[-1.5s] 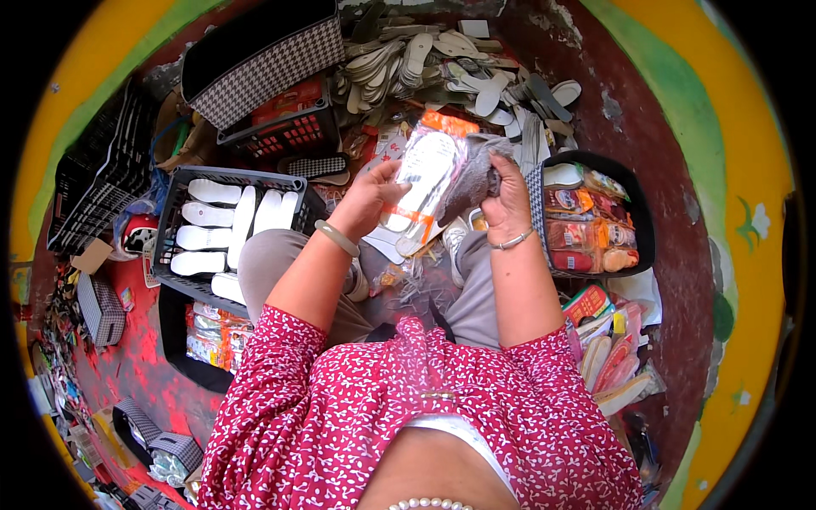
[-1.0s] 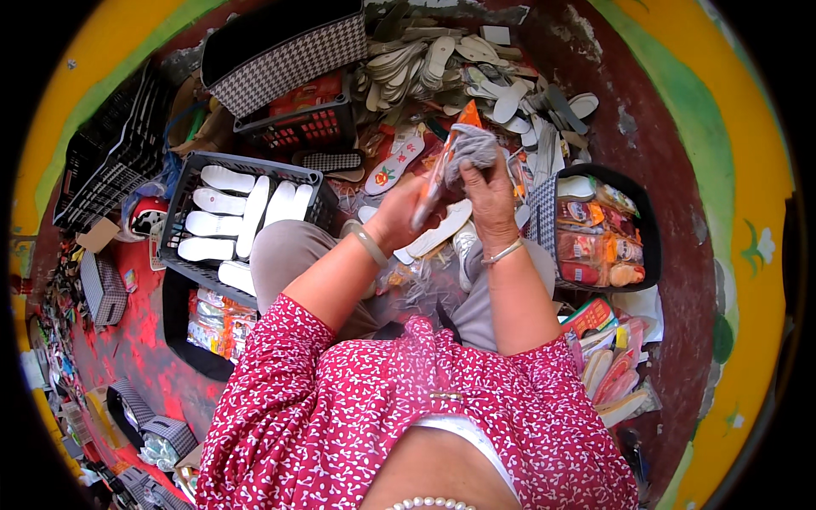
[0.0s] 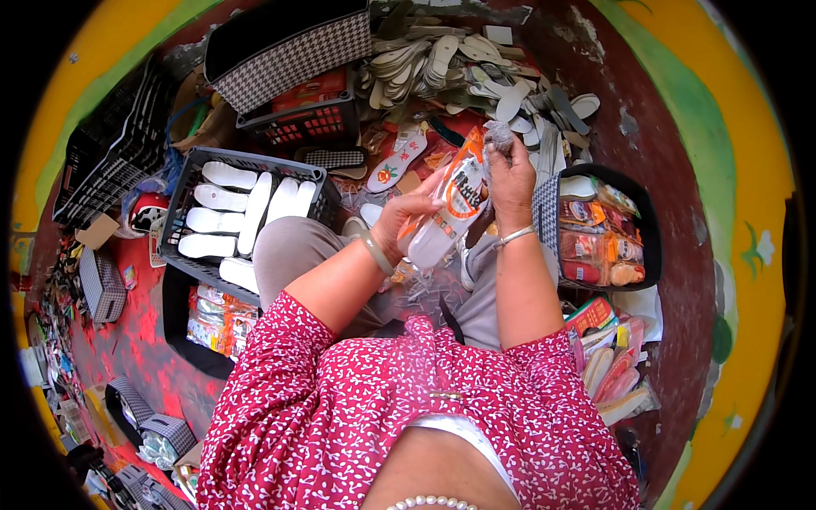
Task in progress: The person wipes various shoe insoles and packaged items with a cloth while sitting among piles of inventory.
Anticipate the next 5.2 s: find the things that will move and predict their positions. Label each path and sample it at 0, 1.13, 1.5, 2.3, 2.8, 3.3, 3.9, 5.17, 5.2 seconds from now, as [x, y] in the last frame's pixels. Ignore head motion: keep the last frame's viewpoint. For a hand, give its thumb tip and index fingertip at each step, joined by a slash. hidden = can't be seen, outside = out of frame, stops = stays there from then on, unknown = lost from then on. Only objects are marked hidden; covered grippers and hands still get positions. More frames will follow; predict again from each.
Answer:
orange-topped packet of white insoles: [453, 201] [430, 235] [426, 207] [428, 200] [399, 170] [356, 144] [390, 160] [396, 189] [396, 184]
gray wiping cloth: [497, 138] [429, 176] [506, 158] [505, 156] [408, 178] [459, 236] [488, 171] [390, 199] [392, 202]
left hand: [441, 199]/[466, 165] [438, 221]/[463, 185] [420, 199]/[445, 156] [426, 171]/[445, 153] [373, 140]/[397, 132] [305, 115]/[335, 93] [349, 126]/[376, 108] [367, 151]/[389, 140] [369, 151]/[390, 138]
right hand: [487, 146]/[495, 130] [430, 177]/[435, 153] [534, 141]/[519, 134] [513, 145]/[505, 139] [417, 198]/[402, 174] [456, 192]/[444, 184] [501, 174]/[490, 136] [409, 159]/[415, 141] [416, 150]/[424, 130]

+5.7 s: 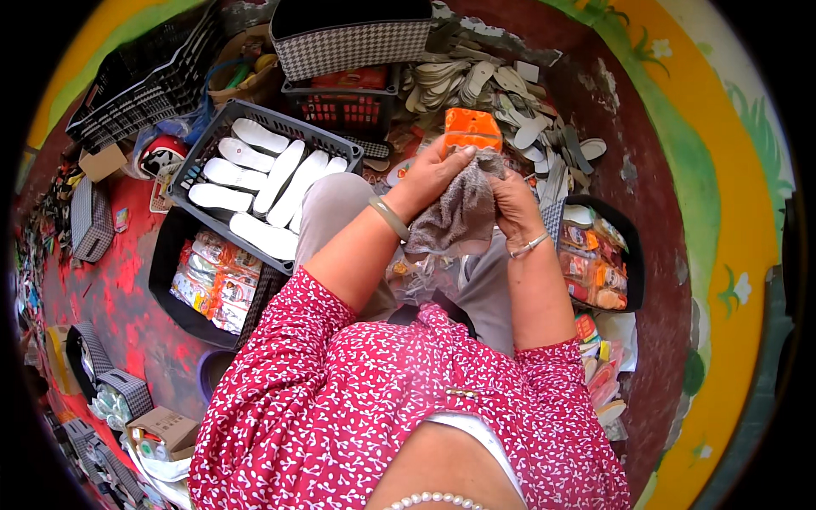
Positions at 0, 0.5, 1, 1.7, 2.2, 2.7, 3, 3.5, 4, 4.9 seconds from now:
orange-topped packet of white insoles: [471, 156] [461, 158] [447, 157] [440, 150] [450, 155] [471, 170] [469, 203] [471, 203] [462, 218] [465, 202]
gray wiping cloth: [459, 208] [456, 213] [454, 233] [450, 215] [553, 182] [515, 172] [490, 166] [548, 191] [494, 171] [485, 174]
left hand: [469, 148]/[481, 139] [453, 137]/[470, 138] [429, 122]/[448, 120] [428, 132]/[449, 127] [433, 125]/[470, 124] [456, 147]/[492, 149] [466, 158]/[497, 158] [478, 198]/[499, 154] [472, 226]/[502, 195] [463, 201]/[489, 155]
right hand: [478, 169]/[471, 156] [465, 187]/[456, 177] [467, 218]/[459, 206] [465, 222]/[457, 193] [575, 197]/[573, 168] unknown

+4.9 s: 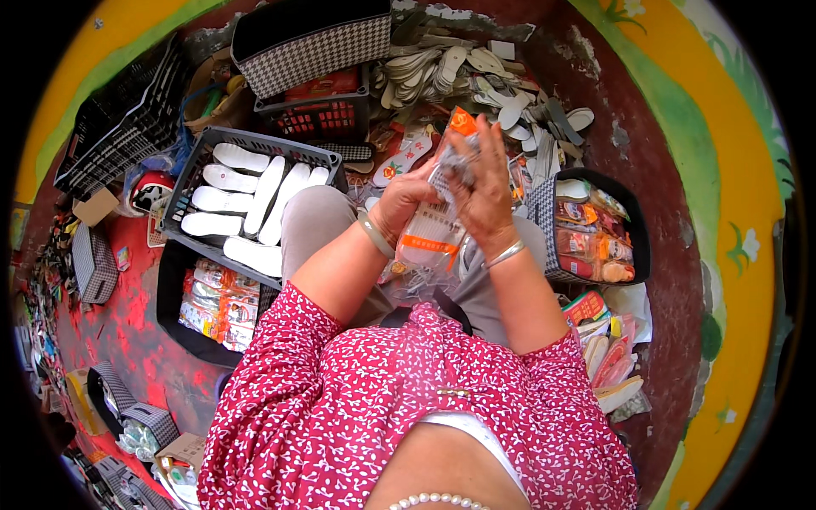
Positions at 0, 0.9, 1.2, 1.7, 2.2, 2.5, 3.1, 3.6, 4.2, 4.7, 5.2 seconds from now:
orange-topped packet of white insoles: [440, 198] [448, 194] [450, 197] [465, 191] [460, 198] [457, 198] [455, 196] [432, 152] [415, 143] [427, 150] [447, 181]
gray wiping cloth: [455, 166] [517, 178] [513, 182] [510, 184] [503, 185] [503, 187] [507, 187] [533, 168] [426, 155] [430, 153] [462, 132]
left hand: [436, 198]/[460, 144] [438, 196]/[474, 145] [440, 198]/[481, 152] [463, 197]/[476, 177] [454, 202]/[467, 194] [453, 199]/[462, 194] [447, 200]/[459, 193] [425, 150]/[442, 138] [391, 141]/[420, 136] [379, 137]/[435, 138] [446, 178]/[457, 153]
right hand: [442, 168]/[452, 132] [555, 164]/[536, 142] [520, 170]/[521, 152] [509, 168]/[520, 156] [501, 173]/[511, 162] [503, 173]/[511, 162] [507, 172]/[517, 161] [562, 162]/[555, 149] [405, 187]/[403, 155] [398, 188]/[400, 146] [466, 118]/[462, 116]

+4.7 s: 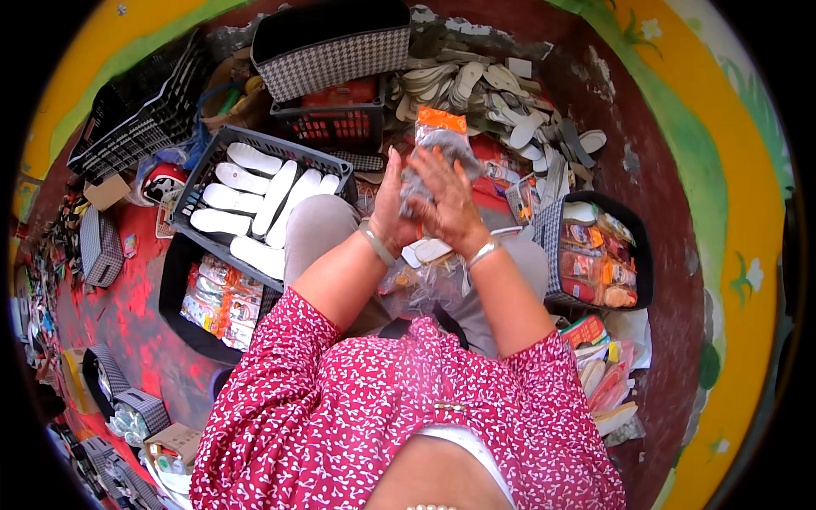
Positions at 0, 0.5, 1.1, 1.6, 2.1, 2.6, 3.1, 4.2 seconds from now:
orange-topped packet of white insoles: [437, 166] [455, 199] [445, 159] [431, 155] [316, 149] [167, 285] [206, 284] [227, 290]
gray wiping cloth: [440, 170] [474, 149] [451, 204] [452, 209] [378, 241] [412, 200] [431, 202] [444, 185]
left hand: [391, 150]/[446, 154] [454, 195]/[467, 171] [443, 178]/[448, 157] [428, 159]/[434, 147] [317, 154]/[319, 131] [160, 292]/[156, 282] [202, 292]/[199, 285] [193, 275]/[189, 272]
right hand: [406, 202]/[411, 160] [478, 136]/[475, 134] [455, 200]/[449, 177] [444, 207]/[440, 184] [379, 234]/[371, 214] [423, 193]/[419, 165] [435, 182]/[431, 168] [484, 167]/[463, 160]

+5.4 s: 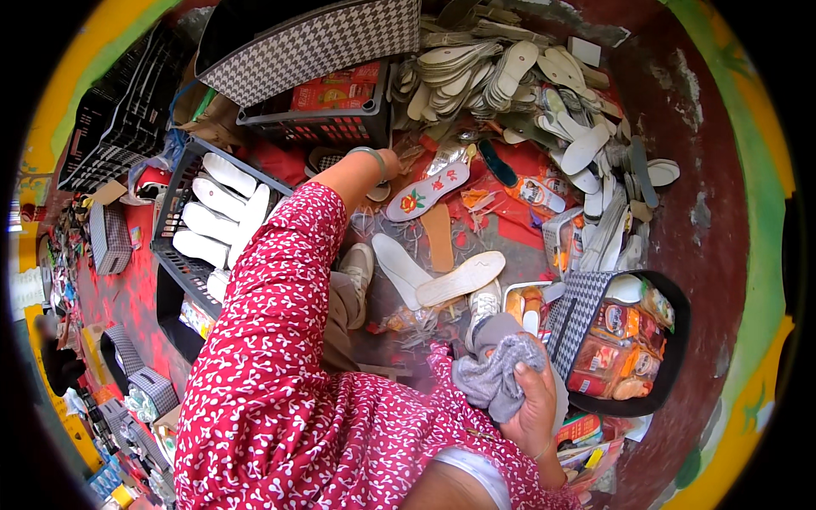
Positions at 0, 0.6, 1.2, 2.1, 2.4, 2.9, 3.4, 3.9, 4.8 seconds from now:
gray wiping cloth: [497, 374] [521, 355] [516, 343] [526, 323] [526, 326] [513, 344] [534, 333] [534, 324] [518, 348]
clear packet of pale green insoles: hidden hidden [459, 135] [454, 265] stops
shiny clear and orange insole packet: [449, 157] [449, 157] [449, 178] [457, 229] stops
dark teal insole: [497, 163] [497, 163] [497, 163] [497, 163] [497, 163] [497, 196] [494, 206] stops
left hand: [395, 173]/[391, 171] [419, 142]/[413, 136] [453, 153]/[452, 153] [462, 145]/[464, 124] [464, 137]/[465, 136] [420, 249]/[451, 238] [475, 152]/[493, 130] [486, 135]/[496, 117] [437, 160]/[439, 155]
right hand: [517, 367]/[522, 336] [538, 349]/[538, 329] [531, 339]/[531, 319] [539, 321]/[538, 309] [538, 323]/[540, 310] [524, 348]/[526, 324] [546, 334]/[545, 321] [543, 325]/[545, 313] [527, 355]/[531, 331]

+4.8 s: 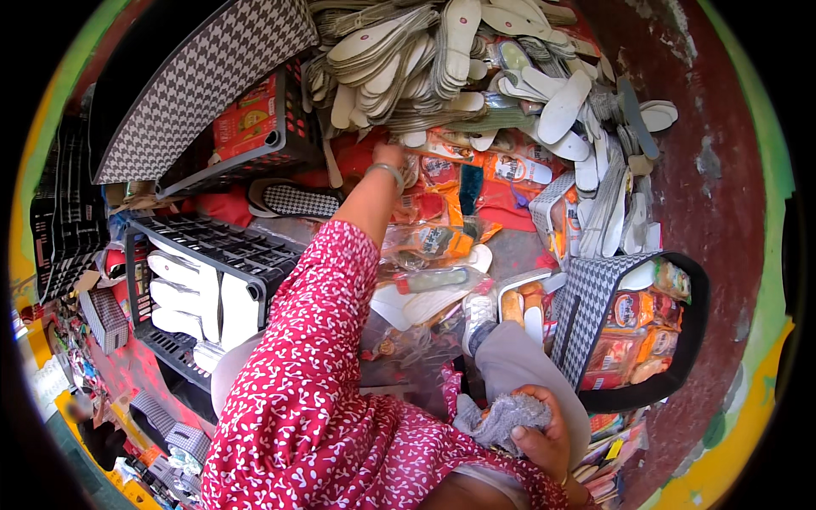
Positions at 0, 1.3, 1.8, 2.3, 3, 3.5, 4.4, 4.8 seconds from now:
gray wiping cloth: [501, 419] [492, 420] [494, 421] [482, 441] [468, 471] [459, 484] [417, 488] [410, 487]
orange-edged packet with printed label: hidden [424, 166] [442, 165] [431, 207] [415, 279] [422, 308] stops
gray-brown insole: hidden hidden hidden hidden [434, 256] [441, 247] [342, 215] [339, 215]
left hand: [397, 150]/[398, 143] [413, 159]/[402, 163] [441, 149]/[441, 150] [433, 201]/[438, 199] [402, 254]/[407, 246] [411, 248]/[414, 243] [350, 249]/[360, 252] [354, 245]/[358, 250]
right hand: [509, 432]/[518, 392] [497, 434]/[503, 396] [498, 433]/[506, 396] [489, 455]/[493, 417] [481, 476]/[482, 438] [473, 489]/[475, 452] [430, 493]/[430, 452] [423, 493]/[421, 450]

